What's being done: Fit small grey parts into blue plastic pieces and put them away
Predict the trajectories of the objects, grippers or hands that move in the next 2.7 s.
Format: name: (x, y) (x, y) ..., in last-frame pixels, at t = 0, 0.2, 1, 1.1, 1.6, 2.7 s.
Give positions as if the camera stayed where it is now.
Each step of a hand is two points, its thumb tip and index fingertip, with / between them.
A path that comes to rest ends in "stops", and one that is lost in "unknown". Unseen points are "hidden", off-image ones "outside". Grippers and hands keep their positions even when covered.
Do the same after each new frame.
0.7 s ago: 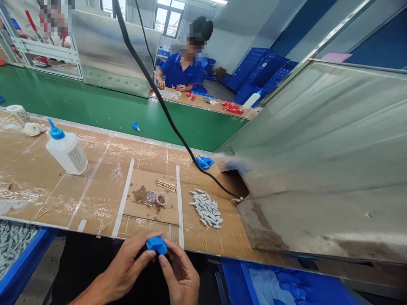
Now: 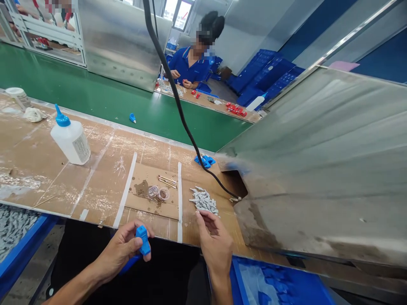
blue plastic piece: (143, 240) (140, 235) (133, 215) (135, 213) (139, 213) (130, 229)
small grey part: (198, 210) (167, 198) (154, 192) (154, 195) (148, 208) (140, 232)
left hand: (143, 235)/(148, 236) (141, 232)/(144, 232) (132, 212)/(137, 214) (134, 211)/(138, 211) (140, 212)/(142, 212) (133, 230)/(137, 226)
right hand: (196, 214)/(196, 210) (174, 202)/(174, 197) (165, 197)/(166, 192) (166, 200)/(166, 195) (157, 212)/(156, 208) (144, 238)/(140, 232)

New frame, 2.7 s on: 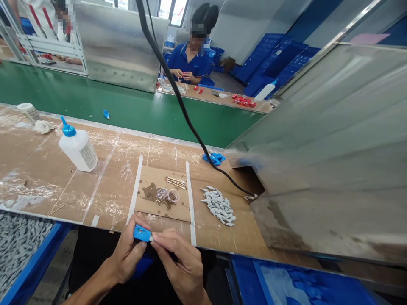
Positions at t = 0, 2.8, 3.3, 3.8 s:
blue plastic piece: (142, 234) (175, 122) stops
small grey part: (151, 239) (179, 125) stops

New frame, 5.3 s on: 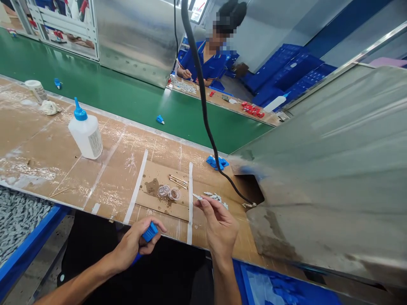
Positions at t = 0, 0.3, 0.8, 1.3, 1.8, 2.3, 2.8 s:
blue plastic piece: (149, 232) (153, 223) (151, 229) (149, 219) (147, 216) (146, 215) (150, 216)
small grey part: (198, 197) (192, 193) (169, 191) (167, 191) (170, 191) (169, 193) (162, 214)
left hand: (151, 220)/(164, 231) (155, 226)/(158, 214) (150, 227)/(156, 227) (151, 217)/(156, 220) stops
right hand: (203, 201)/(201, 197) (197, 193)/(198, 192) (174, 193)/(173, 192) (173, 192)/(171, 190) (175, 193)/(174, 192) (174, 194)/(173, 192) (168, 212)/(166, 211)

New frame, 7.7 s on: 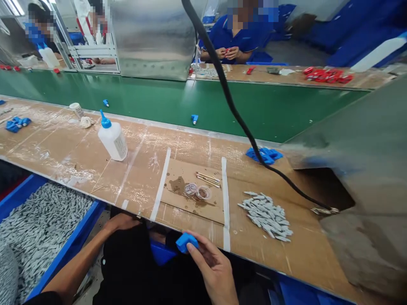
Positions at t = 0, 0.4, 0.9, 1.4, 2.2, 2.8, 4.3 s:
blue plastic piece: (186, 243) (182, 248) (175, 238) (173, 234) (171, 221) (169, 209) (175, 209)
small grey part: hidden hidden (263, 195) (254, 184) (195, 188) (198, 190) (186, 211)
left hand: (148, 226)/(146, 225) (185, 250)/(194, 237) (187, 240)/(182, 246) (173, 225)/(185, 231) (168, 216)/(175, 215) (170, 208)/(173, 208) (176, 211)/(178, 206)
right hand: (188, 244)/(186, 233) (186, 249)/(181, 237) (266, 205)/(260, 194) (257, 188)/(256, 184) (201, 190)/(197, 186) (203, 194)/(203, 188) (191, 217)/(191, 212)

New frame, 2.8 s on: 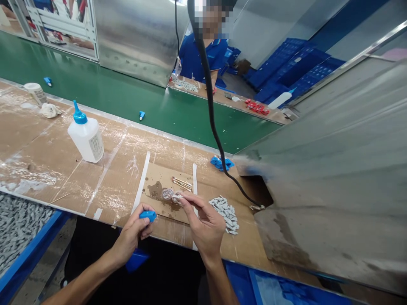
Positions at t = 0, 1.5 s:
small grey part: (177, 197) (166, 219)
right hand: (182, 200)/(181, 195) (170, 224)/(171, 220)

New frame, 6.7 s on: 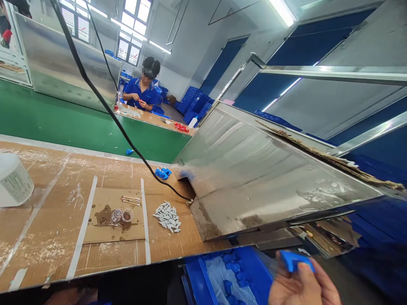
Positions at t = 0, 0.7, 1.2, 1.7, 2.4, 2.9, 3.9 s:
blue plastic piece: (296, 262) (185, 272) (95, 281) (103, 275) (110, 264) (94, 257) (102, 253)
small grey part: hidden hidden hidden (165, 213) (152, 222) (124, 216) (124, 236)
right hand: (285, 255)/(297, 254) (155, 236)/(153, 223) (167, 205)/(164, 204) (167, 210)/(167, 206) (155, 220)/(154, 218) (129, 215)/(129, 214) (129, 233)/(129, 233)

